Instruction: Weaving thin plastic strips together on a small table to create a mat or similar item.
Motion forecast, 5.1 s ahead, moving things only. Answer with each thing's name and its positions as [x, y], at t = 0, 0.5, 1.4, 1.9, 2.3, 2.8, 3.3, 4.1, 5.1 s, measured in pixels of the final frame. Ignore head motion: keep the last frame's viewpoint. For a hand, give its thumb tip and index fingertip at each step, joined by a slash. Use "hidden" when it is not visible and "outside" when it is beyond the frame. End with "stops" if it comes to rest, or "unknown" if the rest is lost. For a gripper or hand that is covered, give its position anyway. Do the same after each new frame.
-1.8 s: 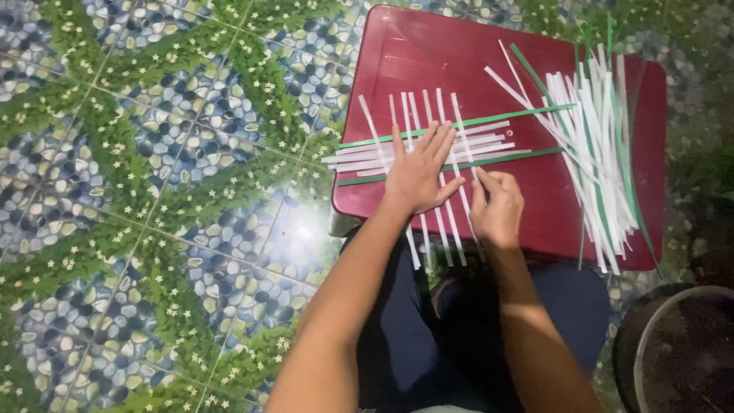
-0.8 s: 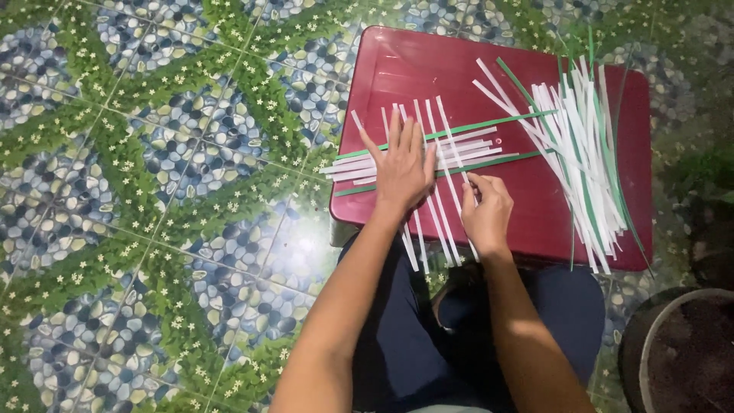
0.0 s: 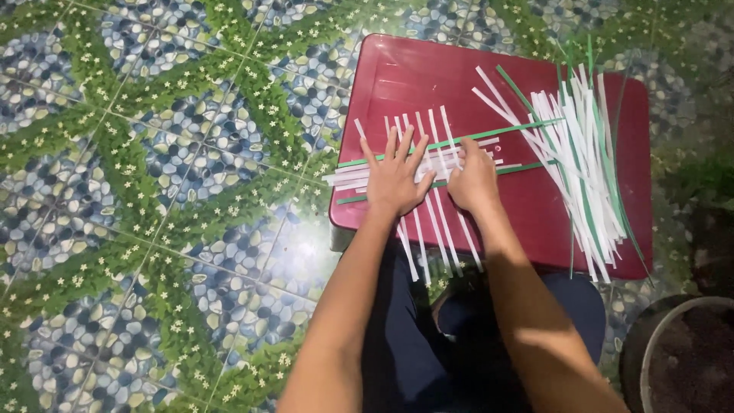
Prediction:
right hand: [457, 172]/[462, 143] [453, 168]/[452, 144] [446, 176]/[445, 148] [454, 155]/[449, 134] [448, 172]/[440, 141] [446, 172]/[439, 146] [467, 181]/[448, 141] [471, 199]/[453, 146] [454, 204]/[446, 143]

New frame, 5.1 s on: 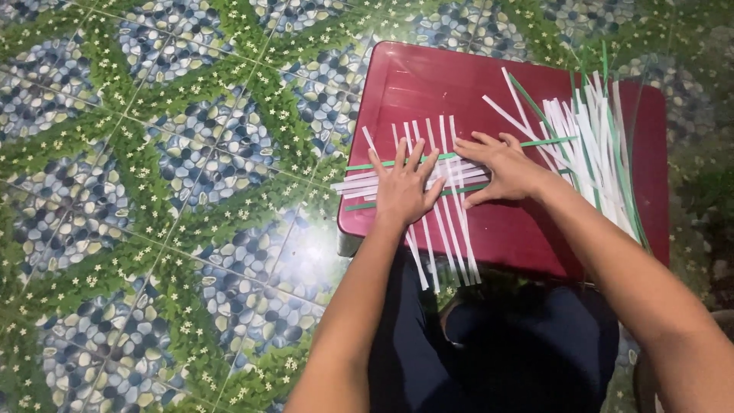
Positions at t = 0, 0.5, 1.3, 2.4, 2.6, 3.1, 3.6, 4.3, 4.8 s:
left hand: [443, 181]/[438, 153] [442, 180]/[437, 153] [442, 180]/[437, 152] [379, 142]/[372, 110] [377, 158]/[369, 130] [374, 167]/[362, 138] stops
right hand: [464, 214]/[456, 151] [464, 214]/[453, 152] [473, 210]/[459, 151] [420, 211]/[411, 160] [409, 219]/[398, 162] [386, 220]/[366, 159] [389, 220]/[372, 162] [394, 220]/[384, 160] [397, 216]/[386, 152]

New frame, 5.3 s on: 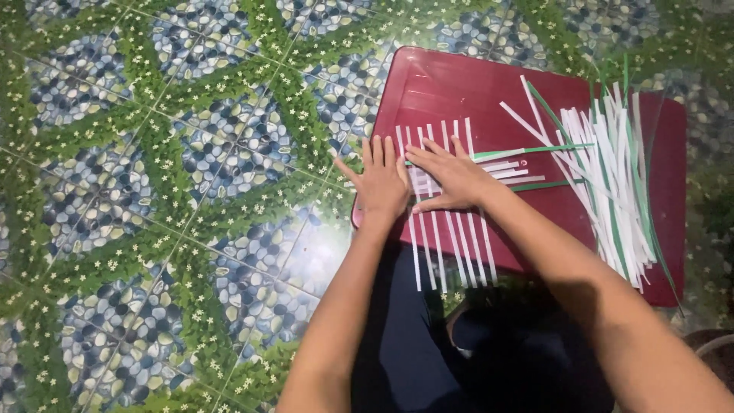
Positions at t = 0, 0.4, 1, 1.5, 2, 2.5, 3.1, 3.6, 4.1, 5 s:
left hand: [402, 159]/[389, 138] [411, 174]/[406, 143] [416, 170]/[412, 141] [415, 170]/[412, 141] [413, 169]/[404, 140] [411, 171]/[404, 140] [412, 180]/[408, 140] [408, 177]/[414, 144] [409, 173]/[413, 141] [410, 171]/[413, 142]
right hand: [412, 216]/[406, 157] [416, 213]/[413, 150] [418, 208]/[419, 149] [425, 200]/[424, 161] [410, 218]/[404, 152] [411, 216]/[411, 166] [419, 199]/[410, 173] [420, 194]/[416, 179] [422, 194]/[419, 182] [444, 212]/[429, 176]

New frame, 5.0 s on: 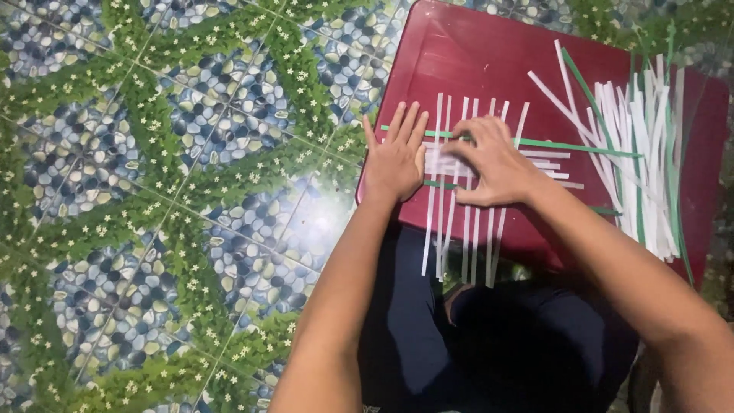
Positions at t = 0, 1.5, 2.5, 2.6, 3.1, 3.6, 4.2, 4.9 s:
left hand: [423, 146]/[428, 113] [422, 146]/[427, 113] [425, 148]/[434, 125] stops
right hand: [458, 194]/[444, 153] [446, 185]/[459, 148] [442, 190]/[455, 137] [443, 189]/[455, 136] [445, 184]/[454, 140] [491, 190]/[502, 140] [491, 204]/[499, 144] [489, 202]/[500, 145]

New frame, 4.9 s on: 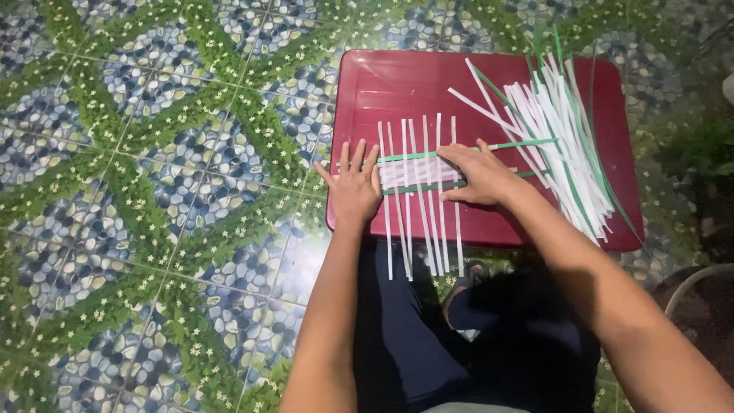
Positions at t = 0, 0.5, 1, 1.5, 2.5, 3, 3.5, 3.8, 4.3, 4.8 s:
white plastic strip: [456, 196] [459, 196] [464, 199] [466, 198] [471, 202] [479, 203] [487, 199] [482, 179] stops
left hand: [375, 168]/[380, 148] [376, 168]/[378, 147] [375, 169]/[376, 147] [375, 169]/[377, 146] [375, 170]/[377, 147] [375, 169]/[377, 147] [375, 169]/[376, 147] [375, 169]/[375, 147] [462, 249]/[449, 212] [477, 258]/[451, 216]
right hand: [441, 201]/[438, 152] [459, 204]/[459, 155] [464, 200]/[464, 159] [456, 202]/[452, 162] [455, 193]/[448, 161] [456, 192]/[448, 169] [445, 192]/[440, 181] [430, 197]/[426, 175] [428, 191]/[430, 174] [424, 190]/[428, 175]

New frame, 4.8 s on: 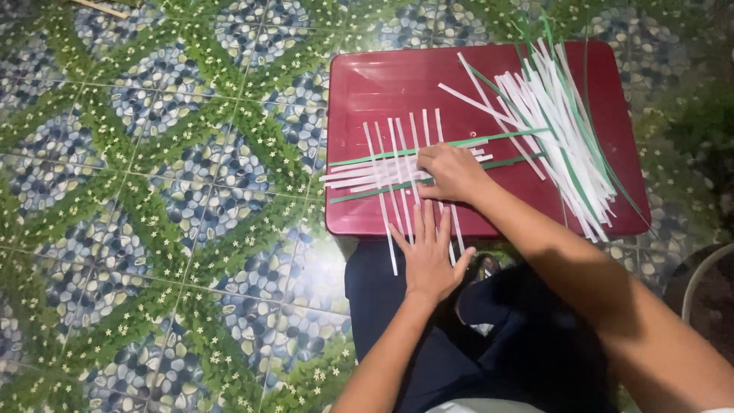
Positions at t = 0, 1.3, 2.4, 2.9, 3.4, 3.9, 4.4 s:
woven mat of white and green strips: [407, 168] [409, 147] stops
left hand: [474, 249]/[447, 210] [432, 195]/[415, 167] [452, 199]/[403, 165] stops
right hand: [419, 186]/[423, 171] [422, 165]/[424, 150] [419, 161]/[421, 145] [416, 167]/[412, 127] [417, 165]/[408, 130] [418, 164]/[408, 129] [450, 168]/[446, 124]

